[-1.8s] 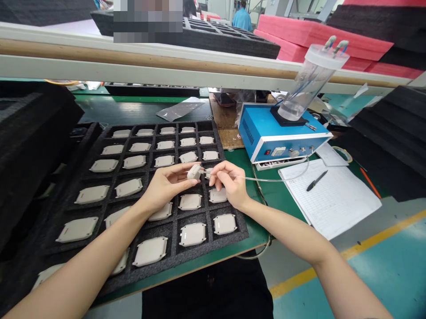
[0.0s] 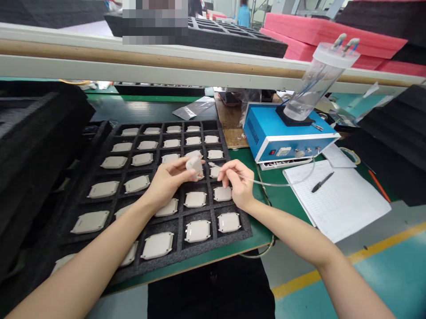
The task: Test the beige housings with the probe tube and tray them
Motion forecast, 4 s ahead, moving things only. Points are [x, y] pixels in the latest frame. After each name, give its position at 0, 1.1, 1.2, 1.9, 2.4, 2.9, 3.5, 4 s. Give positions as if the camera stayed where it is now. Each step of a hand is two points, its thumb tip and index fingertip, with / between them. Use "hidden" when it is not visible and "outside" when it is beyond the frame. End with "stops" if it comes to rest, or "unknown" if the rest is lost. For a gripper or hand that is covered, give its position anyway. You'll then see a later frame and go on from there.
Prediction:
beige housing: [194, 165] [195, 176] [195, 176] [195, 176] [195, 176] [197, 206] [197, 206] [204, 244]
clear probe tube with metal tip: [272, 184] [274, 184] [275, 182] [291, 232] stops
black foam tray of beige housings: [156, 186] [156, 186] [156, 186] [156, 186] [167, 191] [167, 212] [173, 210] [186, 244]
left hand: [199, 170]/[200, 157] [210, 112]/[207, 109] [202, 110]/[200, 102] [34, 314]/[23, 297] [56, 290]/[44, 276] outside outside/[142, 303] outside
right hand: [226, 169]/[221, 174] [222, 170]/[219, 175] [223, 170]/[219, 174] [238, 170]/[244, 165] [233, 179]/[239, 178] [224, 181]/[232, 185] [162, 141]/[178, 142] [162, 158]/[187, 159]

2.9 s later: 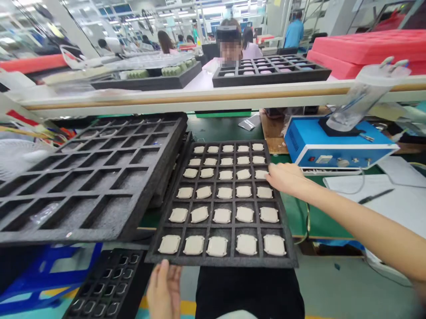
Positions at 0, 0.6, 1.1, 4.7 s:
beige housing: [244, 191] [242, 194] [246, 220] hidden
black foam tray of beige housings: [225, 191] [226, 193] [235, 216] [154, 302]
left hand: [170, 257]/[168, 259] [218, 247]/[209, 241] outside/[192, 298] unknown
right hand: [265, 176]/[271, 181] [221, 145]/[230, 146] [222, 156]/[236, 159] [178, 303]/[182, 301]

